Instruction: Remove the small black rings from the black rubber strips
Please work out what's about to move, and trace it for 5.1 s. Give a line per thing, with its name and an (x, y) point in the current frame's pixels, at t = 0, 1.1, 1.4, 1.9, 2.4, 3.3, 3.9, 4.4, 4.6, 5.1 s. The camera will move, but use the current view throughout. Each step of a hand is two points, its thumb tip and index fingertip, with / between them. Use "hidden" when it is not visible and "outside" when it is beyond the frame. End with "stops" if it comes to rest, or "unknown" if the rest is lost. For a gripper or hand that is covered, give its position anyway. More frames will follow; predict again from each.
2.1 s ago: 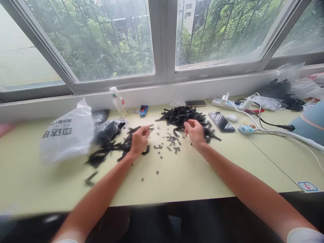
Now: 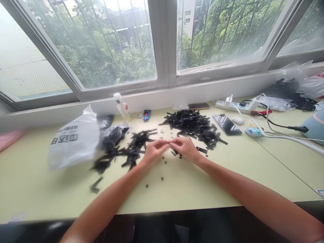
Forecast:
black rubber strip: (170, 142) (176, 134) (176, 134) (176, 135) (176, 138) (176, 136) (175, 140) (171, 142) stops
left hand: (170, 146)/(169, 144) (171, 151)/(178, 144) (172, 149)/(176, 145) (174, 147)/(177, 145) (173, 147)/(175, 148) (172, 149)/(179, 149) (170, 145)/(171, 147) (169, 142)/(170, 143) (170, 141)/(171, 138) (169, 143)/(169, 147)
right hand: (170, 144)/(169, 146) (177, 134)/(178, 136) (177, 134)/(178, 136) (177, 135)/(177, 137) (176, 137)/(176, 138) (177, 136)/(177, 138) (175, 139)/(175, 140) (172, 143)/(171, 144) stops

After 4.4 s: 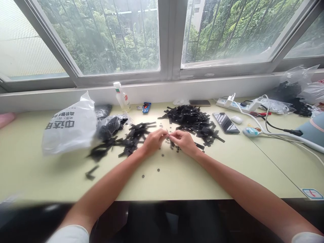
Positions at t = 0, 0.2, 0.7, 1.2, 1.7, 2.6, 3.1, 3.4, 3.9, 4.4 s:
smartphone with glossy screen: (226, 123) (226, 123) (226, 123) (220, 118) stops
black rubber strip: (169, 136) (169, 135) (168, 137) (175, 141) stops
right hand: (170, 137)/(169, 138) (170, 136)/(168, 138) (170, 138)/(167, 140) (210, 118)/(219, 116) (216, 123)/(228, 126) (214, 123)/(226, 126) (214, 122)/(227, 126) (214, 122)/(228, 124) (214, 122)/(227, 122) (214, 122)/(227, 125)

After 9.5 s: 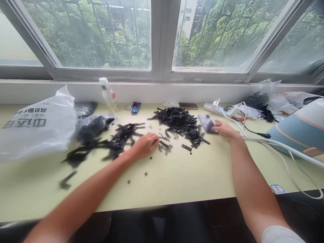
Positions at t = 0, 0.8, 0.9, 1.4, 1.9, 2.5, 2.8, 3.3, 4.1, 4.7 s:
black rubber strip: (164, 144) (164, 144) (164, 144) (164, 144) (164, 144) (164, 144) (164, 144) (164, 144) (164, 144) (158, 139)
right hand: (211, 129)/(214, 121) (215, 118)/(212, 127) (214, 119)/(211, 127) unknown

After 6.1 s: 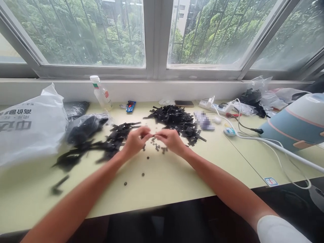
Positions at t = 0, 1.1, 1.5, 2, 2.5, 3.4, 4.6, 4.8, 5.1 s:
black rubber strip: hidden (159, 130) (158, 130) (162, 129) (163, 130) (158, 134) (153, 134) stops
left hand: (152, 135)/(151, 133) (152, 140)/(153, 142) (152, 140)/(152, 143) (153, 142)/(152, 144) (155, 140)/(159, 136) (154, 138)/(154, 140) (155, 137)/(154, 134) stops
right hand: (155, 136)/(154, 137) (161, 131)/(158, 128) (161, 132)/(157, 126) (165, 126)/(163, 129) (164, 127)/(161, 127) (163, 128)/(162, 130) (157, 134)/(155, 134) stops

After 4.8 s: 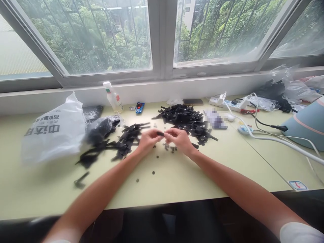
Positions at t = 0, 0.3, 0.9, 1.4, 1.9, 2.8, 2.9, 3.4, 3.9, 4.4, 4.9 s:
black rubber strip: (161, 134) (163, 133) (164, 133) (164, 131) (169, 130) (164, 136) (164, 136) (163, 136) (163, 136) (143, 125) hidden
black rubber strip: hidden hidden hidden hidden hidden hidden hidden hidden hidden (184, 119) (161, 135)
left hand: (164, 136)/(163, 134) (164, 136)/(164, 132) (164, 136)/(162, 134) (164, 138)/(165, 134) (165, 146)/(170, 147) (163, 139)/(164, 138) (162, 138)/(163, 137) (162, 138)/(163, 139) (159, 137)/(160, 138) (139, 129)/(142, 125) (160, 137)/(162, 128)
right hand: (165, 134)/(164, 135) (166, 134)/(164, 136) (166, 135)/(163, 136) (168, 133)/(168, 134) (171, 130)/(172, 133) (166, 137)/(165, 140) (166, 137)/(165, 140) (165, 137)/(164, 140) (167, 135)/(165, 136) (183, 121)/(184, 114) (163, 139)/(159, 132)

